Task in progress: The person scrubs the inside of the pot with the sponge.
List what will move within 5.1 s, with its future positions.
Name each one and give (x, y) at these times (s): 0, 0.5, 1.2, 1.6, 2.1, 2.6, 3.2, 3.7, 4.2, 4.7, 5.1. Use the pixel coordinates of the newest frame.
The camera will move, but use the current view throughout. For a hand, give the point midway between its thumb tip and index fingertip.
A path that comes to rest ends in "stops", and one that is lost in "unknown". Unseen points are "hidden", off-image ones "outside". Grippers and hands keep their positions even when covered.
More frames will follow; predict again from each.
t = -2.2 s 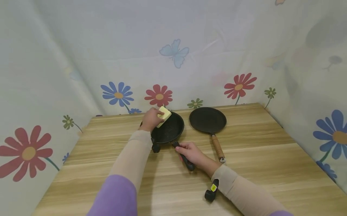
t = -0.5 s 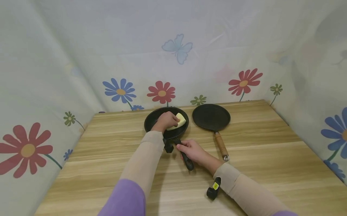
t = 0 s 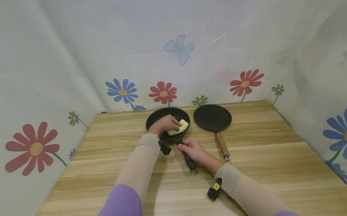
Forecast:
yellow sponge: (180, 127) (180, 129) (185, 124) (185, 120) (183, 117) (177, 115) (173, 115) (177, 122) (179, 127) (179, 131) (178, 133)
left hand: (177, 128) (177, 130) (182, 125) (180, 125) (179, 120) (172, 118) (168, 118) (173, 123) (176, 127) (177, 130) (176, 133)

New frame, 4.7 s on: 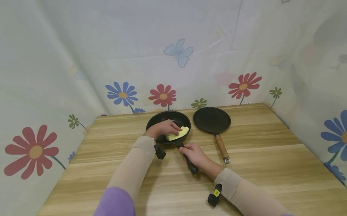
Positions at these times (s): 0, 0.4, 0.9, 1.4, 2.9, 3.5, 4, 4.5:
yellow sponge: (179, 133) (177, 135) (171, 138) (165, 137) (158, 127) (159, 121) (161, 118) (165, 117)
left hand: (177, 132) (175, 135) (169, 138) (163, 138) (153, 126) (155, 121) (157, 118) (161, 116)

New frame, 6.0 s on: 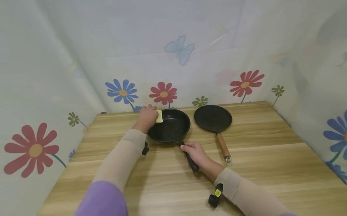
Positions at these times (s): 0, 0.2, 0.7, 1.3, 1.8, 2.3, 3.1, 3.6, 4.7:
yellow sponge: (158, 116) (157, 118) (158, 117) (164, 116) (170, 118) (175, 121) (181, 127) (180, 131) (175, 126)
left hand: (151, 116) (150, 117) (151, 119) (159, 119) (165, 120) (172, 122) (177, 130) (176, 134) (171, 127)

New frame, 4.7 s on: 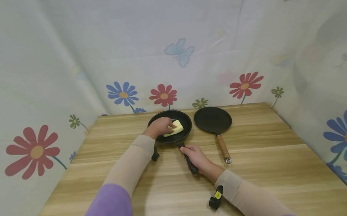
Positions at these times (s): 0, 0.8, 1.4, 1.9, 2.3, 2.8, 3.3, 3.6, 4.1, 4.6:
yellow sponge: (175, 128) (170, 122) (167, 124) (170, 130) (178, 133) (178, 133) (174, 136) (168, 137) stops
left hand: (171, 129) (166, 124) (162, 127) (167, 132) (173, 137) (173, 137) (167, 140) (161, 139) stops

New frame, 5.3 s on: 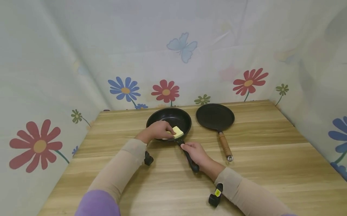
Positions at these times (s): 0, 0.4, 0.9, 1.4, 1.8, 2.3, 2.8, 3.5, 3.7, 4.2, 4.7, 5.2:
yellow sponge: (176, 133) (173, 132) (167, 128) (165, 121) (167, 119) (179, 121) (181, 130) (168, 133) (166, 131) (165, 124) (170, 118) (180, 128)
left hand: (171, 136) (168, 135) (162, 131) (160, 124) (163, 122) (175, 123) (176, 133) (161, 136) (160, 133) (160, 125) (165, 120) (177, 129)

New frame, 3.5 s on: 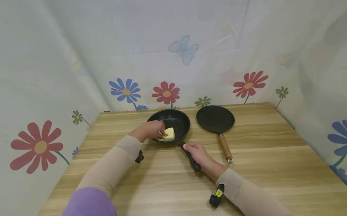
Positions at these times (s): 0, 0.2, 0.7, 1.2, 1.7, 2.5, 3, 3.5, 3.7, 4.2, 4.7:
yellow sponge: (168, 134) (166, 133) (165, 125) (170, 120) (180, 129) (168, 122) (171, 129) (175, 132) (174, 133) (166, 128) (165, 108)
black frying pan with black handle: (169, 126) (169, 126) (168, 125) (170, 125) (170, 125) (170, 125) (169, 125) (169, 125) (168, 125) (168, 126) (174, 118)
left hand: (162, 137) (161, 134) (160, 127) (165, 121) (177, 131) (164, 123) (167, 132) (170, 136) (168, 135) (162, 130) (161, 110)

